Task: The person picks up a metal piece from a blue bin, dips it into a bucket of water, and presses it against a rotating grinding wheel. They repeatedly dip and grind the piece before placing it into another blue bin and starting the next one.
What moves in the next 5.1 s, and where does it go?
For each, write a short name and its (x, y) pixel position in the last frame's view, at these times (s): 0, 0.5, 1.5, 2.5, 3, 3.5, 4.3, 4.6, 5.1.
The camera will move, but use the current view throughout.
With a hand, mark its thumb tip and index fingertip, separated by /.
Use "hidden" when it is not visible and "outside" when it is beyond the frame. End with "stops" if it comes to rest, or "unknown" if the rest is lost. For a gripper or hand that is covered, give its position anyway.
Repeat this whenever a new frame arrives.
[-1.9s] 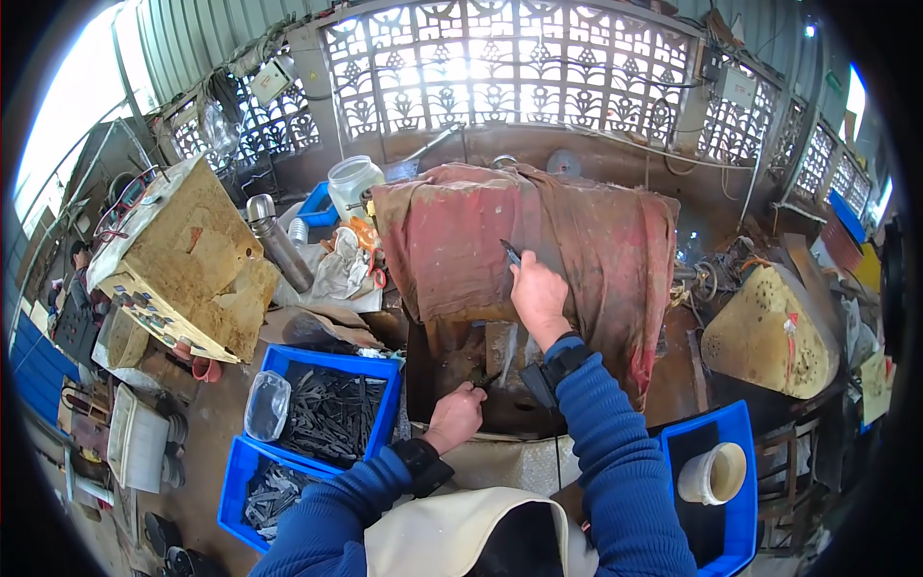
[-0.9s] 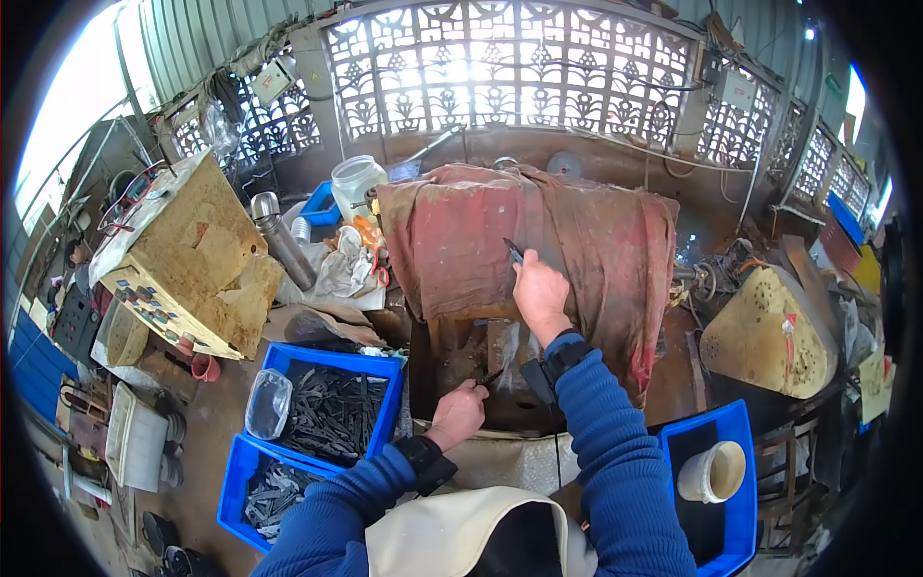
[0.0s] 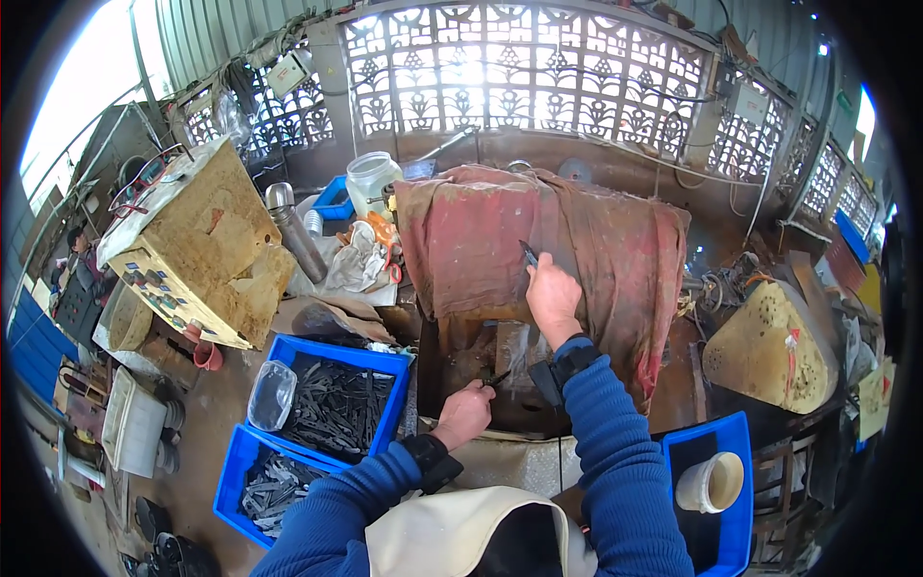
bundle of dark metal strips: (529, 252) (530, 252) (534, 484) (569, 381) (582, 380) (593, 372) (575, 359) (580, 360) (587, 359)
dark metal strip: (496, 379) (496, 376) (493, 371) (519, 368) (512, 367) (515, 367) hidden hidden hidden
metal clamp jig with lever handle: (515, 348) (514, 348) (538, 408) (533, 405) (533, 405) (533, 405) (533, 405) (533, 405) (549, 387)
left hand: (485, 401)/(491, 399) (484, 397)/(491, 395) (482, 384)/(484, 383) (517, 393)/(514, 391) (495, 400)/(508, 379) (490, 374)/(508, 363) (481, 381)/(499, 375) (510, 452)/(537, 444) (540, 422)/(552, 412)

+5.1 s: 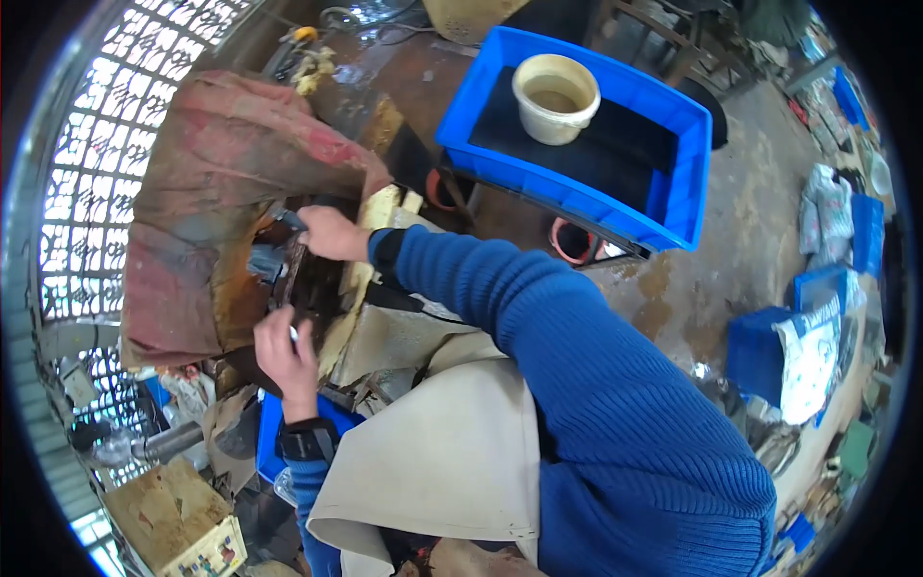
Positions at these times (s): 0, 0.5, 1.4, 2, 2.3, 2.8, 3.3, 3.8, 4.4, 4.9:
bundle of dark metal strips: (290, 221) (347, 231) (374, 222) (607, 156) (662, 198) (651, 170) (614, 136) (568, 101) (616, 128) (676, 182)
metal clamp jig with lever handle: (293, 281) (275, 264) stops
left hand: (301, 323)/(289, 310) (192, 259)/(189, 259) (373, 220)/(382, 216) (477, 152)/(475, 149) (369, 182)/(367, 168) (343, 205)/(335, 192) (350, 204)/(338, 194) (350, 202)/(339, 191) (350, 203)/(342, 194) (362, 197)/(351, 187)
right hand: (300, 239)/(302, 227) (348, 257)/(340, 246) (388, 254)/(385, 244) (623, 176)/(622, 162) (670, 195)/(669, 197) (663, 173)/(663, 176) (557, 101)/(559, 104) (584, 119)/(584, 121) (618, 146)/(622, 151) (665, 191)/(665, 199)

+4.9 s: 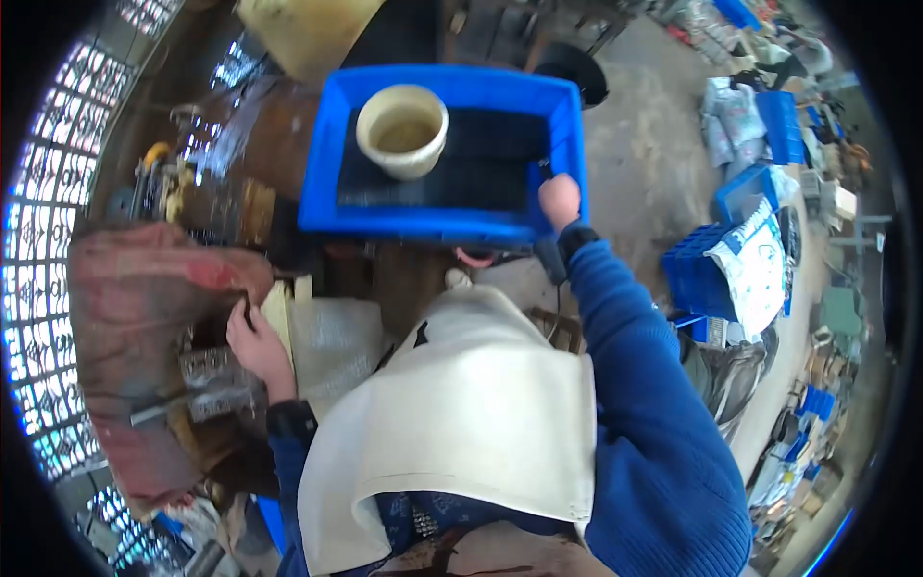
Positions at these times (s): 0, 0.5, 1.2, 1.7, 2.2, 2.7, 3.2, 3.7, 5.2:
bundle of dark metal strips: (547, 172) (524, 179) hidden hidden hidden hidden hidden hidden hidden
metal clamp jig with lever handle: (221, 382) (221, 382) (221, 382) (221, 382) (221, 382) (221, 382) (218, 364) (224, 365) (225, 397)
left hand: (253, 315)/(241, 307) (251, 326)/(239, 320) (252, 322)/(241, 315) (254, 320)/(244, 315) (250, 327)/(238, 320) (265, 485)/(253, 486) (329, 537)/(323, 536) (293, 498)/(292, 497) (273, 518)/(260, 512)
right hand: (539, 185)/(541, 192) (524, 193)/(527, 195) (535, 190)/(535, 192) (532, 213)/(533, 209) (511, 198)/(513, 195) (212, 315)/(215, 303) (128, 395)/(123, 359) (128, 388)/(125, 358) (134, 412)/(144, 403)

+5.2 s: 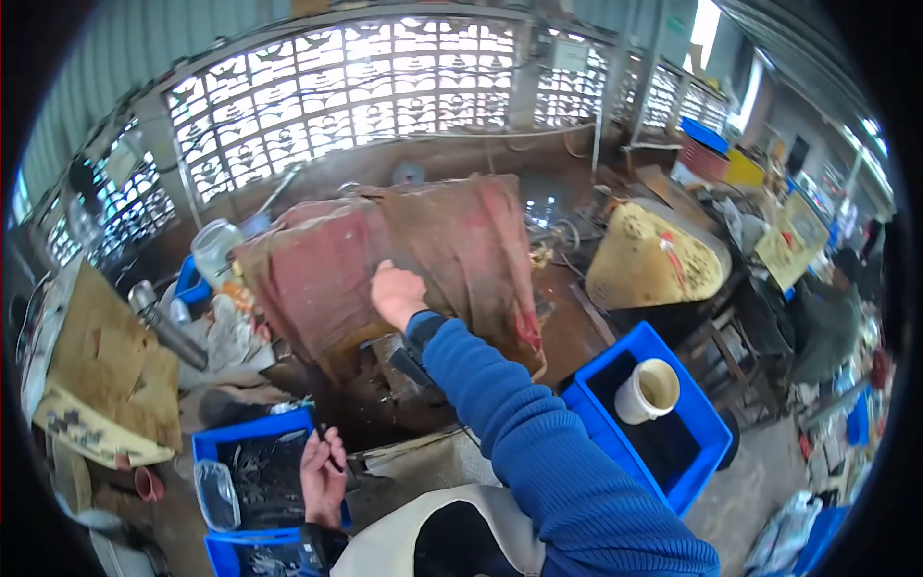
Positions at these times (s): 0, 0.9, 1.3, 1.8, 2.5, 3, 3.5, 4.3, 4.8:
dark metal strip: (332, 460) (366, 367) (401, 391) (410, 365) (398, 372) (425, 376) hidden hidden hidden
metal clamp jig with lever handle: (397, 364) (433, 389) (441, 396) (439, 395) (439, 395) (439, 395) (436, 400) (420, 356) (414, 359)
left hand: (326, 443)/(320, 425) (372, 403)/(376, 382) (388, 404)/(389, 402) (395, 397)/(392, 397) (384, 390)/(392, 372) (396, 392)/(414, 380) (456, 457)/(470, 442) (401, 292)/(389, 278) (368, 355)/(359, 338)
right hand: (388, 272)/(390, 280) (458, 443)/(460, 436) (472, 470)/(470, 462) (460, 407)/(459, 402) (483, 367)/(486, 367) (483, 365)/(489, 366) (484, 373)/(492, 375) stops

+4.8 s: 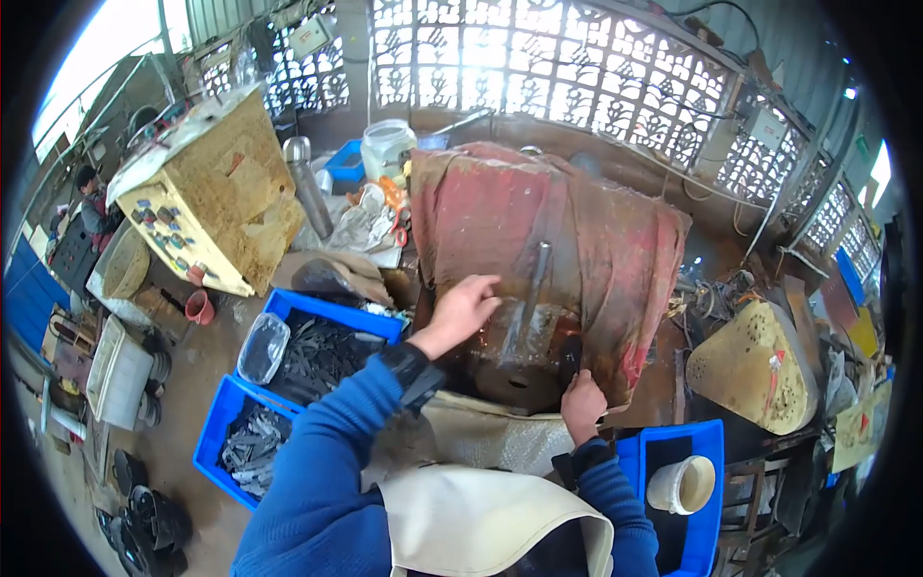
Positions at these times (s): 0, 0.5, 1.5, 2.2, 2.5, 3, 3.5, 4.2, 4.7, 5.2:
dark metal strip: hidden hidden hidden hidden (369, 343) (494, 314) (489, 328) (468, 330) stops
left hand: (492, 301)/(492, 282) (305, 375)/(305, 372) (357, 368)/(347, 366) (343, 346)/(338, 349) (369, 322)/(371, 324) (475, 327)/(489, 317) (468, 343)/(478, 332) (459, 345)/(468, 332) stops
right hand: (575, 378)/(579, 384) (584, 371)/(592, 369) (579, 376)/(584, 383) (577, 375)/(580, 382) stops

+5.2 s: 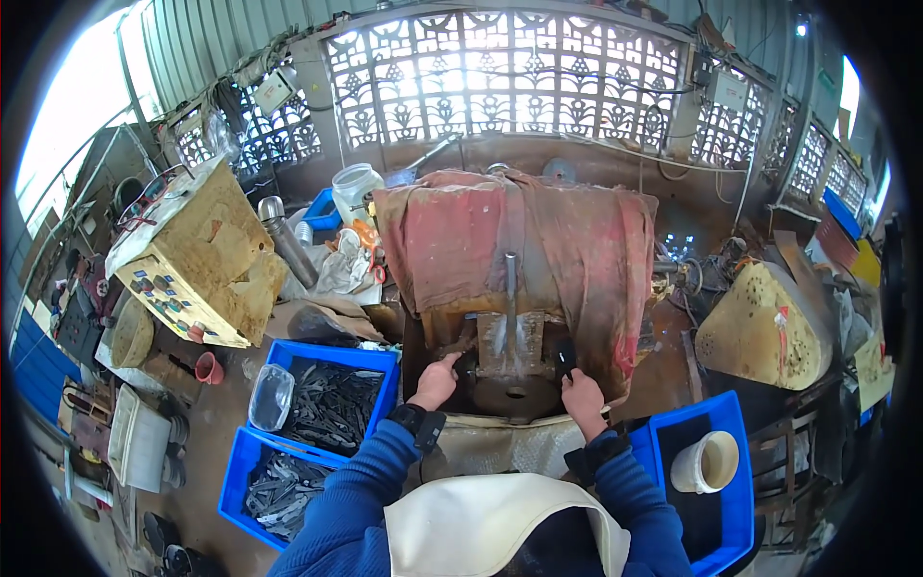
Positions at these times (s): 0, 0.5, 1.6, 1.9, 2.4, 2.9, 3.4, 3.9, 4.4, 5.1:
dark metal strip: (565, 361) (566, 361) (496, 246) (485, 243) (483, 245) (480, 248) (490, 254) (491, 251) (508, 281) (514, 474)
dark metal strip: (463, 355) (466, 347) (468, 372) (464, 366) (456, 358) (449, 355) (458, 361) (457, 356) (448, 341) hidden
metal clamp jig with lever handle: (511, 343) (511, 343) (502, 348) (495, 349) (492, 344) (489, 339) (498, 343) (497, 341) (502, 361) (516, 391)
left hand: (452, 372)/(459, 355) (451, 370)/(463, 350) (455, 381)/(468, 372) (452, 374)/(465, 368) (449, 369)/(459, 369) (444, 376)/(454, 369) (450, 378)/(460, 370) (449, 375)/(459, 368) (447, 363)/(455, 355) (469, 378)/(467, 379)
right hand: (565, 379)/(572, 383) (565, 379)/(572, 383) (498, 254)/(513, 254) (504, 254)/(505, 259) (502, 263)/(501, 263) (500, 257)/(502, 262) (502, 258)/(510, 265) (501, 254)/(511, 262) (511, 291)/(519, 291) (517, 476)/(513, 466)

